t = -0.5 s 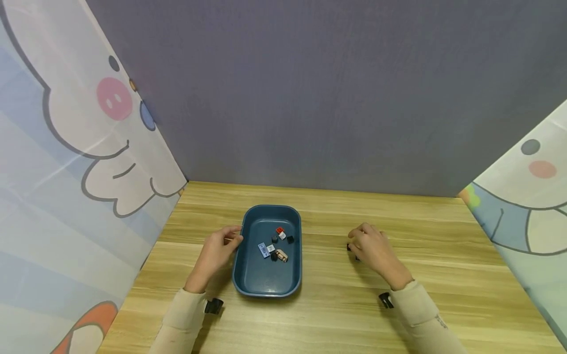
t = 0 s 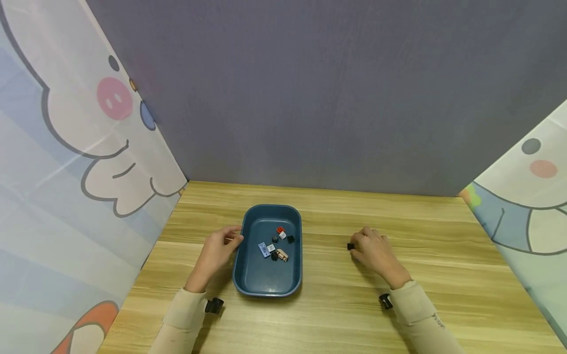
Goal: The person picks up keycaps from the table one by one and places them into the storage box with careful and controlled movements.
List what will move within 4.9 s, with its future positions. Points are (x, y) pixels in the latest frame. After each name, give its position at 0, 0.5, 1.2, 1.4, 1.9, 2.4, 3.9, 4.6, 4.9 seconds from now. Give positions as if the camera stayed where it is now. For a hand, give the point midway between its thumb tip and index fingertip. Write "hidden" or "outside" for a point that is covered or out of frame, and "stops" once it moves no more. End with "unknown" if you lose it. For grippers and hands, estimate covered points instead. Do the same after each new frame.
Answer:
black keycap: (350, 247) (350, 246) (331, 233) (321, 231) (298, 232) (291, 245) stops
blue-gray translucent keycap: hidden hidden hidden hidden hidden hidden (359, 258) (354, 253) (339, 244)
right hand: (354, 253) (355, 253) (335, 240) (323, 238) (300, 237) (297, 237) (363, 262) (359, 260) (343, 250)

